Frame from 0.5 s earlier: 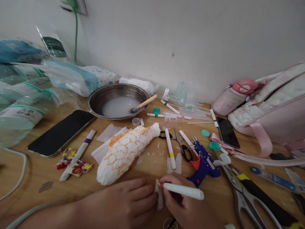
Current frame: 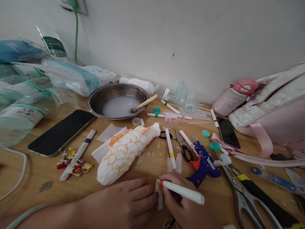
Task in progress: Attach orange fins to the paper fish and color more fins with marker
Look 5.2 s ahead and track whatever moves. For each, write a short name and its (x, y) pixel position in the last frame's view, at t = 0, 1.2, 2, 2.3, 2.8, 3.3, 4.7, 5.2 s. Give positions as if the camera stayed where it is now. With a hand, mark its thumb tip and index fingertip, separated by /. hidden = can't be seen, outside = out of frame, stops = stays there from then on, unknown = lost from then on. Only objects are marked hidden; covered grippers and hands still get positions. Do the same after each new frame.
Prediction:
white marker with orange tip: (183, 191) (182, 192) (182, 196) (182, 198) (184, 196) (183, 197) (186, 197) (187, 199)
right hand: (167, 188)/(159, 185) (167, 189)/(158, 187) (167, 193)/(158, 191) (167, 196)/(158, 193) (168, 198)/(160, 199) (168, 194)/(159, 193) (171, 199)/(163, 200) (172, 201)/(162, 200)

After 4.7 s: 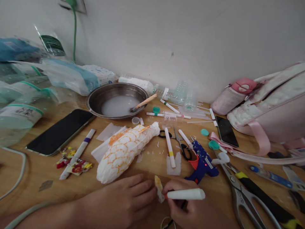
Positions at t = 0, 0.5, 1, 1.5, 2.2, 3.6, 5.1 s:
white marker with orange tip: (185, 195) (186, 196) (184, 188) (184, 187) (185, 187) (184, 185) (175, 182)
left hand: (150, 214)/(149, 206) (150, 214)/(150, 205) (150, 215)/(149, 206) (149, 214)/(149, 206) (150, 216)/(150, 206) (151, 213)/(150, 206) (152, 217)/(156, 206)
right hand: (171, 197)/(162, 198) (171, 199)/(161, 198) (170, 191)/(162, 190) (169, 188)/(161, 188) (170, 189)/(162, 188) (168, 189)/(162, 190) (163, 181)/(155, 179)

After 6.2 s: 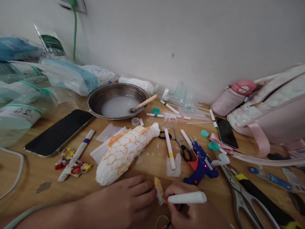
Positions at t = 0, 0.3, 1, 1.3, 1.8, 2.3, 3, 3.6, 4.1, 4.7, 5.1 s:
white marker with orange tip: (186, 198) (186, 199) (186, 198) (186, 197) (187, 199) (187, 196) (186, 196) (187, 195) (186, 194) (186, 194) (187, 192)
left hand: (148, 218)/(149, 209) (150, 217)/(149, 210) (147, 216)/(156, 207) (149, 217)/(156, 208) (150, 219)/(158, 207) (150, 219)/(157, 208) (150, 218)/(159, 208) stops

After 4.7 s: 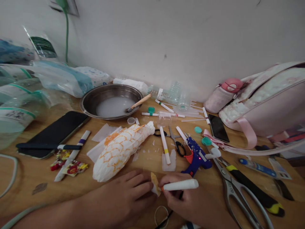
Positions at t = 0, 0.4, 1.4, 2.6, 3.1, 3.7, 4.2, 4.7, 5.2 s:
white marker with orange tip: (180, 185) (181, 183) (179, 182) (178, 187) (177, 183) (174, 192) (175, 192) (176, 193) (176, 194)
small orange and white paper fin: (155, 184) (155, 184) (155, 185) (151, 187) (151, 192) stops
left hand: (146, 209)/(156, 200) (146, 209)/(155, 200) (147, 210)/(155, 201) (146, 192)/(150, 194) (142, 195)/(151, 193) (142, 200)/(154, 191) (145, 195)/(153, 191) stops
right hand: (167, 191)/(159, 191) (168, 190)/(160, 190) (168, 190)/(160, 190) (168, 191)/(159, 190) (162, 191)/(155, 191) (162, 198)/(153, 195) (162, 198)/(154, 196) (163, 199)/(155, 199) (163, 199)/(155, 199)

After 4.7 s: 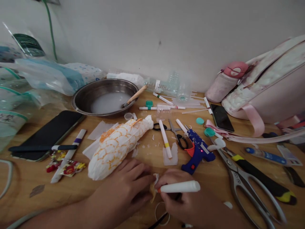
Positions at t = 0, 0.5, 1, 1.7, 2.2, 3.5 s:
white marker with orange tip: (179, 188) (179, 189) (181, 185) (181, 183) (179, 182) (177, 179)
left hand: (148, 190)/(156, 186) (147, 191)/(155, 186) (147, 191)/(156, 186) (147, 191)/(156, 185) (146, 192)/(155, 185) (147, 190)/(151, 190)
right hand: (165, 195)/(157, 195) (165, 195)/(156, 195) (166, 193)/(157, 193) (165, 188)/(157, 186) (165, 185)/(156, 183) (162, 185)/(154, 182)

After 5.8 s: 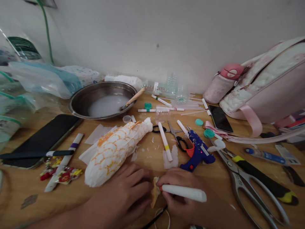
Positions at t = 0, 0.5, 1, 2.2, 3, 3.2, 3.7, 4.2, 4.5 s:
white marker with orange tip: (183, 192) (181, 186) (179, 182) (179, 180) (179, 181) (180, 181) (182, 181) (182, 185) (183, 187)
right hand: (166, 193)/(158, 193) (166, 189)/(157, 188) (165, 189)/(158, 189) (166, 188)/(159, 187) (166, 186)/(159, 185) (165, 184)/(158, 184) (167, 187)/(159, 186) (169, 191)/(161, 193) (168, 192)/(160, 194)

